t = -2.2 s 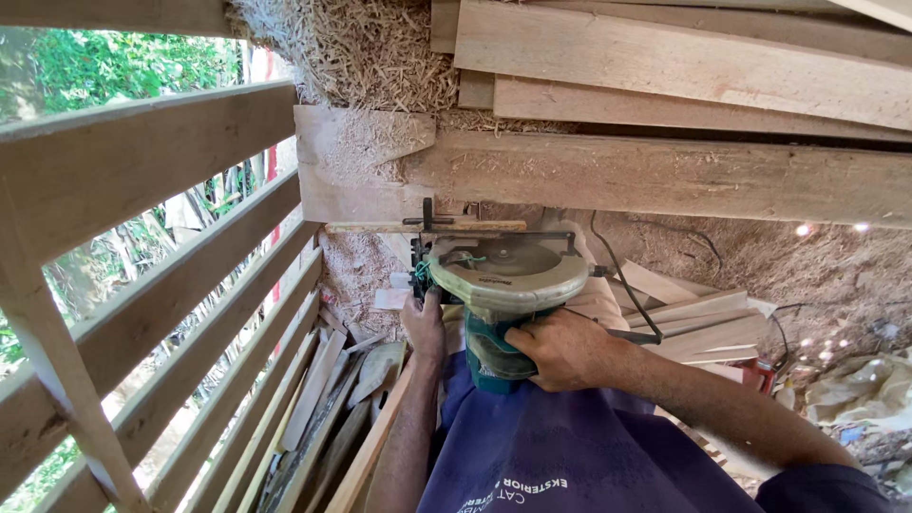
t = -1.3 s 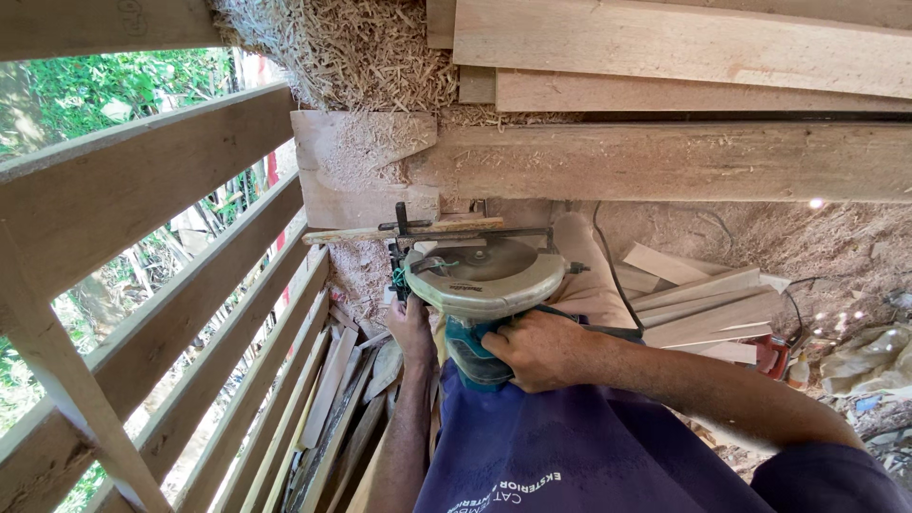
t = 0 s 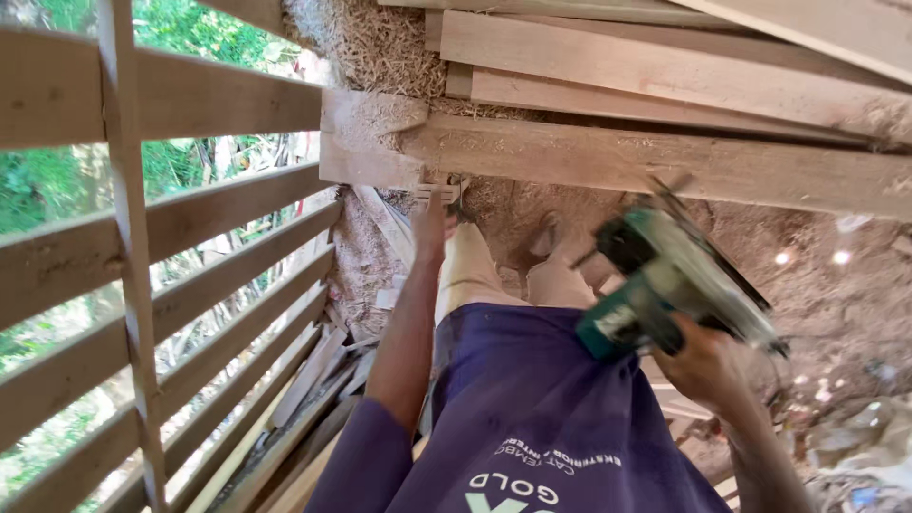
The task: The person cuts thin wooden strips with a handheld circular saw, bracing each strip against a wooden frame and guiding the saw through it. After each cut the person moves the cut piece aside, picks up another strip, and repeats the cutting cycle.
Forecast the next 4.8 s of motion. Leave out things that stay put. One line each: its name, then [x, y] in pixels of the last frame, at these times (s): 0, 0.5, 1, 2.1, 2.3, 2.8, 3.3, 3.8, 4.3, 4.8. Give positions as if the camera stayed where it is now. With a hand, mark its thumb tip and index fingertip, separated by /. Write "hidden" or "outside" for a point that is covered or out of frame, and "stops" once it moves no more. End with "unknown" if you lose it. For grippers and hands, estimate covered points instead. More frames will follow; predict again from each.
teal circular saw: [670, 282] [777, 313] [783, 280] [723, 291] [720, 303] [628, 263] [504, 244] [490, 251] [466, 256] [456, 257]
pale wooden strip with slotted end: [439, 197] [457, 213] [481, 198] [428, 186] [433, 180] [436, 193] [435, 185] stops
left hand: [436, 181]/[438, 199] [470, 221]/[475, 238] [547, 204]/[539, 225] [435, 165]/[443, 182] [441, 159]/[448, 177] [420, 196]/[438, 201] [452, 238]/[456, 249] [433, 250]/[436, 265] [408, 256]/[409, 270] [399, 255]/[398, 271]
right hand: [651, 348]/[662, 317] [770, 344]/[783, 345] [782, 325]/[796, 315] [723, 329]/[736, 322] [714, 338]/[728, 329] [625, 318]/[633, 295] [510, 295]/[509, 269] [500, 308]/[491, 280] [477, 314]/[465, 283] [466, 315]/[453, 281]

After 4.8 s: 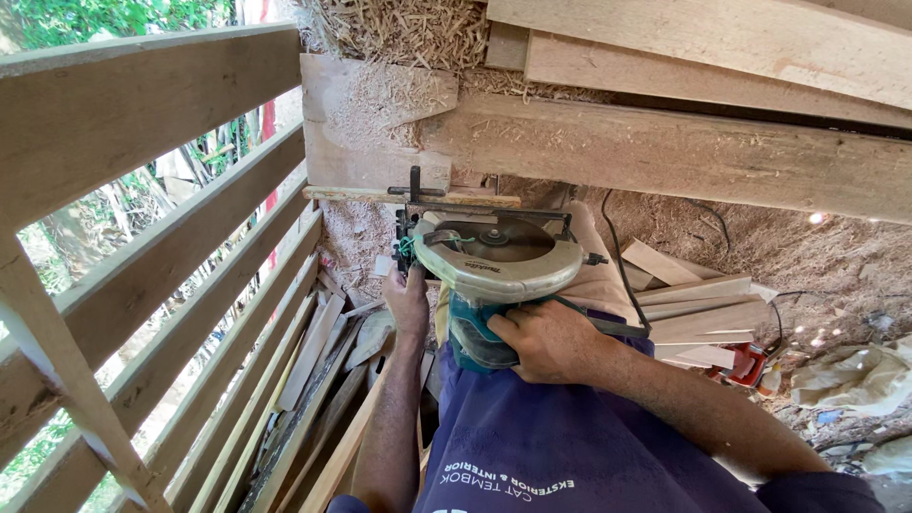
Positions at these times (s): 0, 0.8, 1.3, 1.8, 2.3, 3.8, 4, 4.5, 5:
teal circular saw: [492, 275] [486, 269] [482, 265] [469, 259] [409, 274] [735, 336] [708, 307] [558, 270] [540, 274]
pale wooden strip with slotted end: [470, 192] [470, 192] [470, 192] [470, 192] [470, 192] [489, 211] [488, 210] [481, 205] [481, 205]
left hand: [416, 263]/[416, 281] [412, 257]/[415, 268] [410, 253]/[411, 265] [401, 248]/[402, 261] [341, 280]/[346, 275] [456, 210]/[471, 186] [456, 208]/[458, 177] [484, 254]/[491, 263] [465, 258]/[470, 268]
right hand: [514, 364]/[498, 323] [507, 358]/[496, 325] [500, 354]/[478, 319] [488, 348]/[457, 311] [465, 365]/[436, 330] [713, 395]/[727, 370] [686, 377]/[697, 348] [584, 359]/[568, 320] [565, 362]/[556, 334]

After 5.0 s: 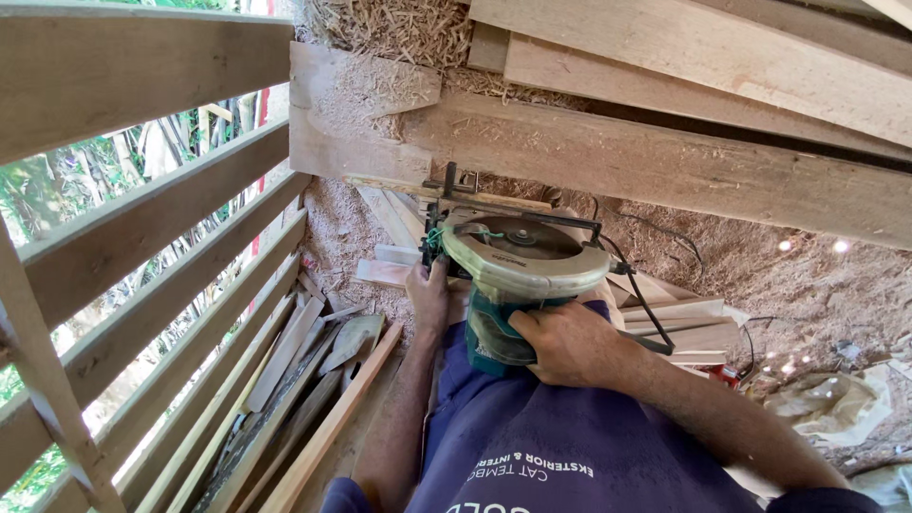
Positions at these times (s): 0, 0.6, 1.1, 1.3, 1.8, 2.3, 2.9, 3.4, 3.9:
teal circular saw: [513, 274] [483, 272] [456, 267] [437, 266] [387, 253] [797, 299] [853, 159] [754, 133] [726, 108]
pale wooden strip with slotted end: [456, 198] [456, 198] [456, 198] [456, 198] [456, 198] [435, 178] [454, 264] [480, 315] [508, 337]
left hand: [442, 257]/[446, 268] [413, 263]/[412, 280] [390, 256]/[390, 276] [373, 252]/[375, 273] [320, 248]/[327, 265] [453, 139]/[459, 176] [513, 322]/[481, 315] [564, 364]/[527, 368] [521, 377]/[524, 368]
right hand: [531, 358]/[524, 329] [506, 362]/[492, 324] [476, 350]/[463, 322] [454, 348]/[442, 318] [427, 336]/[411, 304] [780, 351]/[805, 331] [872, 220]/[881, 178] [784, 165]/[780, 134] [736, 118]/[759, 110]

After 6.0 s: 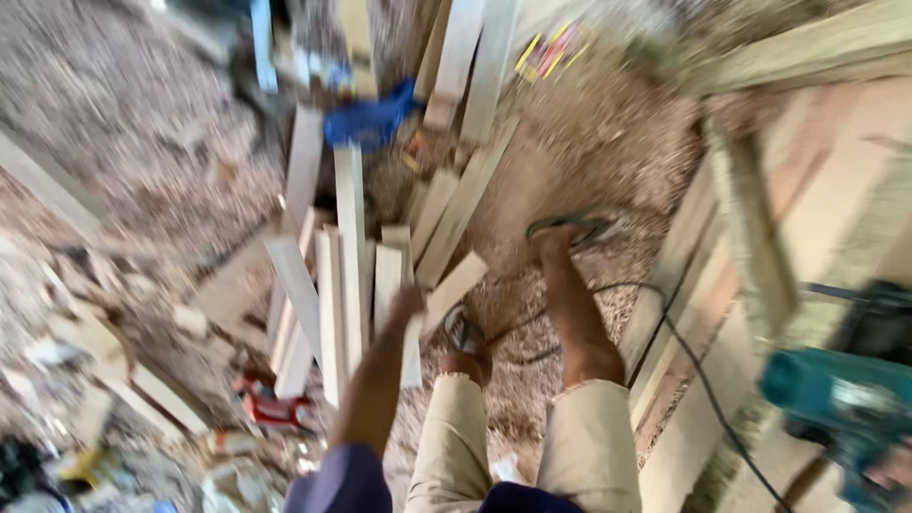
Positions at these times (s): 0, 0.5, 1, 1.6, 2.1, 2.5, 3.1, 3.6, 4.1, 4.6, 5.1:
teal circular saw: hidden [830, 387] [842, 430] outside outside [761, 466] [818, 195] [791, 187] [820, 175] [793, 143] [779, 113]
pale wooden strip: [399, 302] [495, 278] outside outside outside outside outside stops
left hand: [436, 303]/[426, 282] [481, 294]/[455, 269] [867, 42]/[837, 7] outside outside/[905, 58] outside/[903, 42] [815, 77]/[779, 91] [773, 74]/[736, 76] [826, 55]/[784, 68] [770, 23]/[736, 22] outside

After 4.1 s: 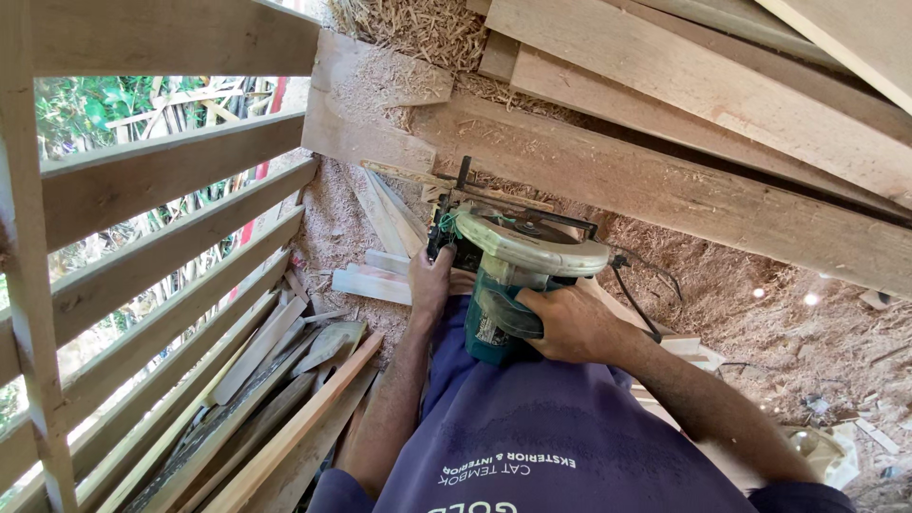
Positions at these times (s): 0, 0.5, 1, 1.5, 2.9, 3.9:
teal circular saw: [516, 264] [497, 265] [479, 271] [460, 270] [562, 300] [684, 352]
pale wooden strip: [439, 188] [439, 188] [439, 188] [439, 188] [439, 188] [449, 205]
left hand: [448, 245]/[454, 254] [429, 249]/[428, 259] [409, 257]/[410, 267] [393, 258]/[395, 264] [396, 230]/[406, 238] [434, 211]/[452, 191]
right hand: [526, 337]/[524, 308] [507, 342]/[501, 307] [487, 348]/[480, 315] [472, 351]/[462, 318] [549, 383]/[551, 343] [654, 401]/[667, 380]

